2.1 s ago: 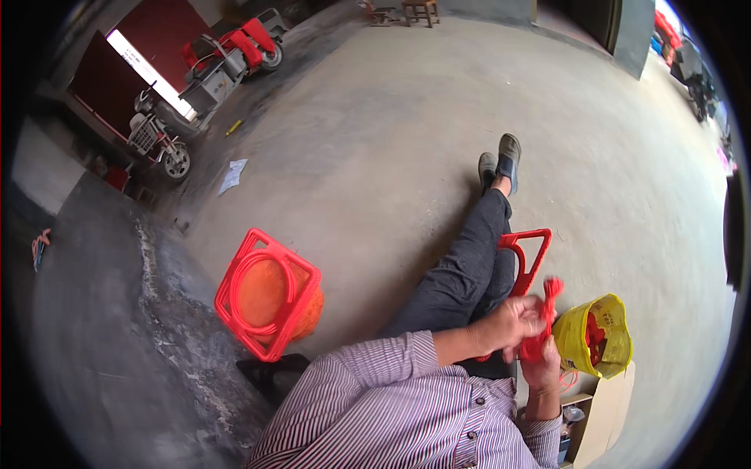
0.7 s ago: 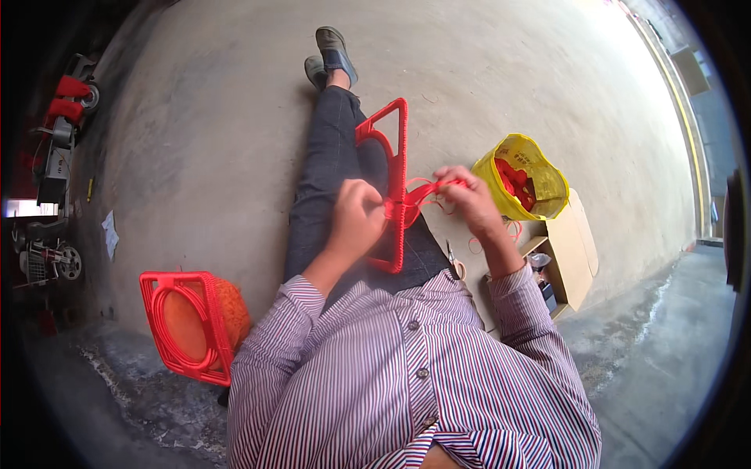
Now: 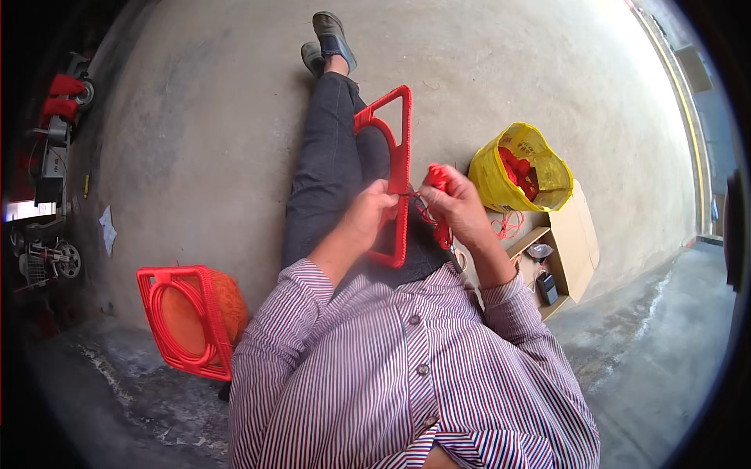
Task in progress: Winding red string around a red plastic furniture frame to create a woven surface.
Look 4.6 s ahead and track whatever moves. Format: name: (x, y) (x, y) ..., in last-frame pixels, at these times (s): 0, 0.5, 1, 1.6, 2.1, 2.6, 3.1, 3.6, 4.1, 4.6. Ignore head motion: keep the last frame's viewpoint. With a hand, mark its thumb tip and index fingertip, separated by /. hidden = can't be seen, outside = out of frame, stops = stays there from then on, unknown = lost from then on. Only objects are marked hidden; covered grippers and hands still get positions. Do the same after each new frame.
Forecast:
red square plastic frame with inner ring: (390, 176) (384, 168) (380, 173) (385, 174) (388, 175) (388, 175) (362, 171) (251, 177) (195, 189) (103, 268)
bundle of red string: (440, 205) (476, 219) (511, 197) (540, 177) (444, 195) (463, 209) (448, 235) (441, 340) (421, 346) (378, 300)
left hand: (396, 195)/(404, 187) (409, 194)/(405, 173) (382, 196)/(378, 204) (378, 184)/(372, 166) (391, 187)/(396, 183) (386, 186)/(392, 183) (351, 184)/(376, 183) (174, 262)/(241, 253) (160, 271)/(183, 283) (121, 296)/(150, 253)
right hand: (427, 191)/(423, 183) (487, 211)/(469, 191) (393, 216)/(394, 200) (553, 144)/(541, 146) (433, 185)/(435, 191) (460, 189)/(450, 195) (448, 215)/(433, 219) (445, 361)/(412, 344) (426, 368)/(388, 355) (382, 291)/(357, 291)

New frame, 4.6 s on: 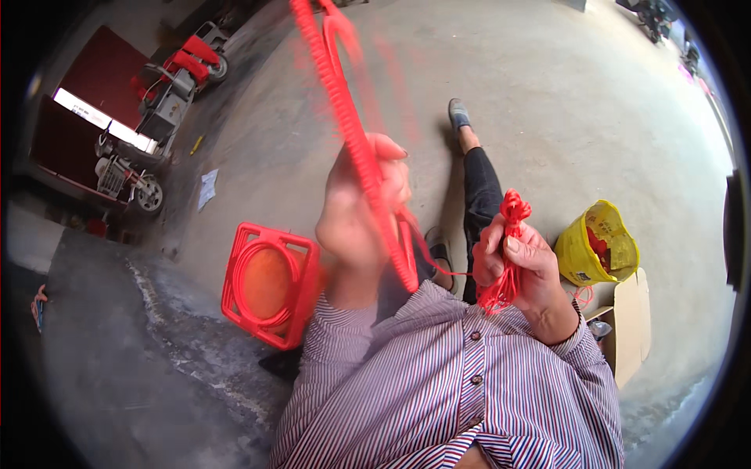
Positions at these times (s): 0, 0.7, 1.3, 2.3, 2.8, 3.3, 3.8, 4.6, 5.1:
red square plastic frame with inner ring: (358, 135) (392, 248) (394, 247) (394, 248) (388, 250) stops
bundle of red string: (506, 252) (465, 251) (491, 258) (473, 259) (470, 262) (471, 275) (537, 258) (503, 258) (471, 274)
left hand: (357, 159)/(394, 150) (445, 243)/(446, 248) (455, 256)/(455, 254) (453, 251)/(450, 250) (442, 237)/(437, 237) (440, 248)/(435, 246) (438, 261)/(436, 257) (429, 253)/(420, 233) (460, 270)/(458, 263)
right hand: (513, 241)/(491, 247) (453, 251)/(446, 259) (485, 244)/(475, 250) (464, 254)/(457, 262) (459, 262)/(451, 266) (464, 279)/(457, 282) (550, 227)/(534, 233) (526, 229)/(490, 229) (488, 242)/(455, 262)

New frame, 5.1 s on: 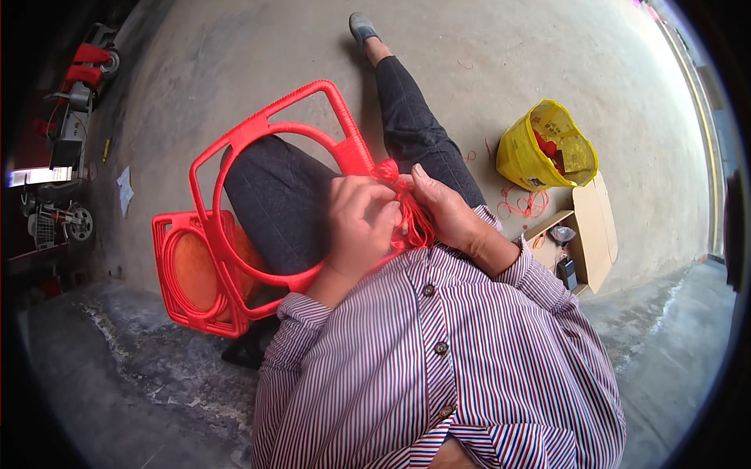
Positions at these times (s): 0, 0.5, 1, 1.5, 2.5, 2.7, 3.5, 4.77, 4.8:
bundle of red string: (405, 205) (401, 210) (402, 211) (401, 211) (394, 220) (394, 210) (402, 210) (400, 220) (400, 220)
left hand: (390, 203)/(386, 195) (384, 208)/(378, 203) (379, 203)/(377, 197) (385, 205)/(382, 200) (370, 204)/(367, 201) (374, 206)/(370, 204) (378, 208)/(373, 206) (383, 212)/(384, 205) (383, 212)/(384, 206)
right hand: (418, 162)/(382, 194) (394, 185)/(389, 190) (395, 185)/(390, 195) (394, 187)/(393, 194) (397, 210)/(392, 203) (394, 210)/(390, 203) (398, 211)/(398, 205) stops

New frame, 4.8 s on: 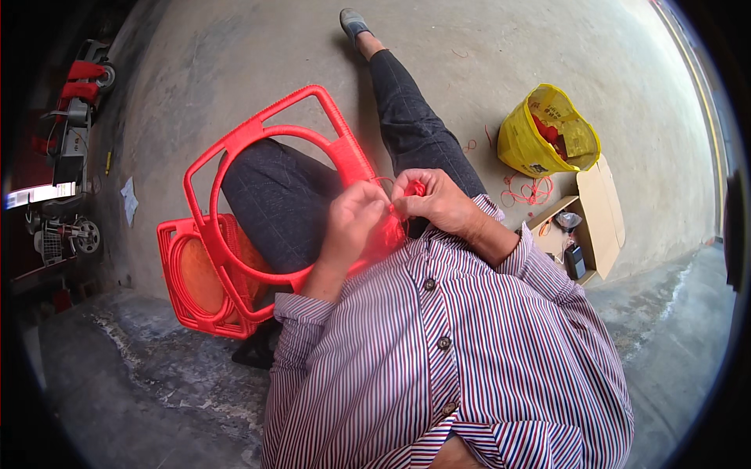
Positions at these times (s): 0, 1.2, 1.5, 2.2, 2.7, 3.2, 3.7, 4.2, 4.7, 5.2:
red square plastic frame with inner ring: (289, 204) (288, 204) (290, 203) (289, 203) (288, 205) (287, 205) (289, 205) (289, 202) (294, 197) (299, 188)
bundle of red string: (399, 213) (392, 232) (393, 222) (393, 222) (393, 223) (387, 218) (401, 194) (467, 161) (553, 144) (544, 144)
left hand: (381, 207)/(382, 201) (385, 210)/(383, 204) (381, 208)/(380, 201) (381, 206)/(380, 200) (391, 200)/(389, 198) (377, 195)/(377, 192) (375, 190)/(377, 186) (347, 178)/(356, 180) (366, 187)/(370, 193) (362, 203)/(365, 209)
right hand: (398, 206)/(396, 204) (399, 206)/(397, 205) (399, 200)/(399, 202) (398, 195)/(398, 197) (402, 188)/(401, 191) (401, 185)/(401, 188) (399, 191)/(394, 183) (485, 124)/(461, 130) (567, 129)/(561, 126) (568, 136)/(562, 133)

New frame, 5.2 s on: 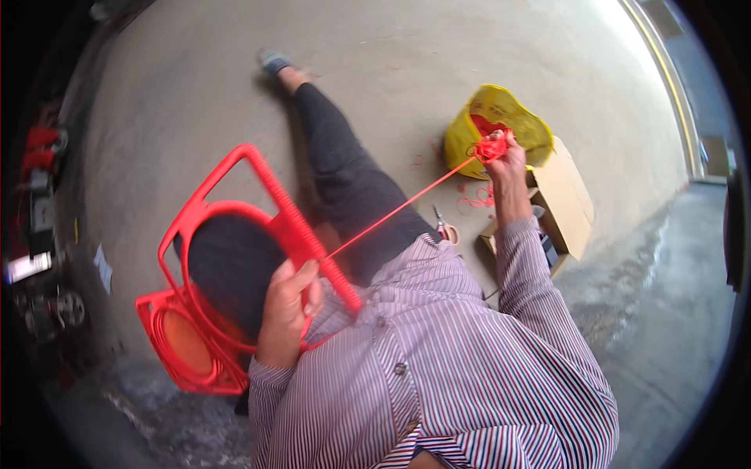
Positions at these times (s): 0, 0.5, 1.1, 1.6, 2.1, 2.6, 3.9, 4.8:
bundle of red string: (492, 148) (495, 150) (444, 152) (265, 239) (287, 272) (438, 157) (382, 201) (298, 243)
left hand: (309, 259)/(313, 263) (294, 254)/(304, 253) (303, 246)/(310, 249) (278, 244)/(287, 240) (310, 268)/(300, 256) (299, 261)/(290, 236) (309, 258)/(299, 243) (286, 267)/(290, 248)
right hand: (516, 135)/(509, 133) (521, 127)/(513, 130) (448, 133)/(442, 131) (321, 251)/(293, 236) (334, 258)/(322, 265) (478, 118)/(475, 124) (397, 214)/(380, 205) (314, 251)/(305, 235)

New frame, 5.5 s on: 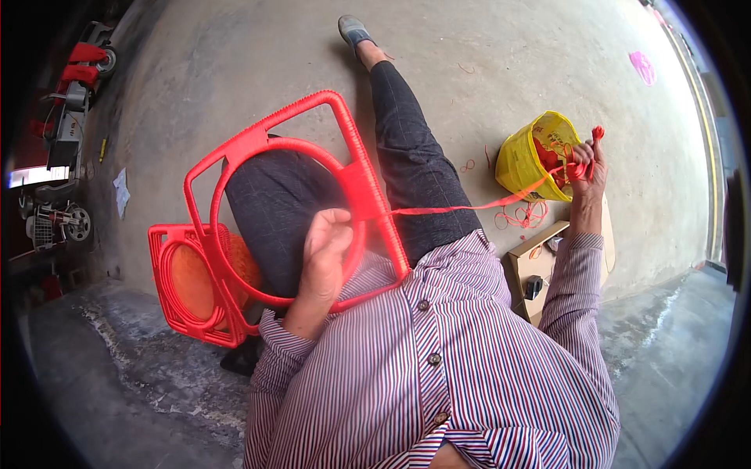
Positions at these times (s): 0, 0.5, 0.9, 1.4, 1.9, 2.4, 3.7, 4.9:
red square plastic frame with inner ring: (293, 216) (293, 215) (292, 214) (293, 216) (305, 205) (308, 185) (299, 197) (305, 195)
bundle of red string: (581, 164) (413, 191) (411, 210) (463, 196) (472, 182) (453, 181) stops
scissors: hidden hidden hidden hidden hidden hidden (470, 233) (479, 186)
left hand: (345, 228)/(346, 215) (373, 226)/(369, 221) (373, 223)/(369, 224) (367, 222)/(368, 221) (371, 216)/(370, 214) (350, 205)/(345, 213) (344, 201)/(343, 206) (366, 198)/(368, 189)
right hand: (596, 139)/(590, 145) (408, 206)/(405, 205) (410, 216)/(401, 220) (451, 200)/(459, 213) (467, 171)/(465, 172) (456, 176)/(460, 174) (463, 239)/(467, 246) (485, 206)/(467, 219)

